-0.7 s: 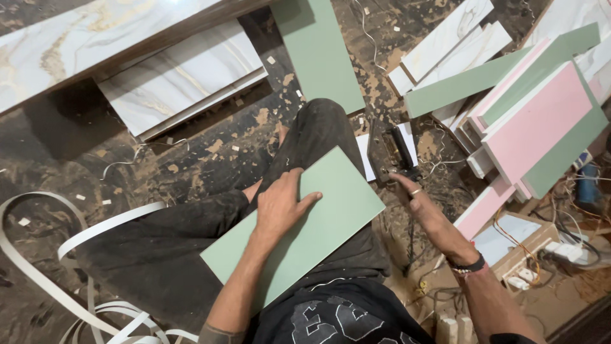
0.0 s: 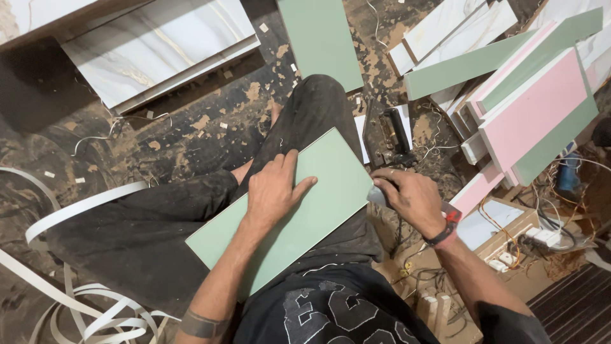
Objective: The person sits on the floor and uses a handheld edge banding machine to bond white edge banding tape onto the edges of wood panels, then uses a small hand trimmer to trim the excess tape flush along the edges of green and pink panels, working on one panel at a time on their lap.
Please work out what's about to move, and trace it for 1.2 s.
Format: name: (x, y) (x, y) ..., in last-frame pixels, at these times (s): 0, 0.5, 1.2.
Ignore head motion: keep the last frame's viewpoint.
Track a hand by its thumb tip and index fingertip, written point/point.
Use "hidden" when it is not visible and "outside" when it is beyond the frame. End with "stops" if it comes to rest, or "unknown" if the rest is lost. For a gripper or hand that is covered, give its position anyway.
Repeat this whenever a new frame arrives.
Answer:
small metal hand trimmer: (377, 196) (361, 164) (350, 144)
right hand: (377, 181)/(374, 175) (358, 150)/(356, 146) (342, 129)/(340, 126)

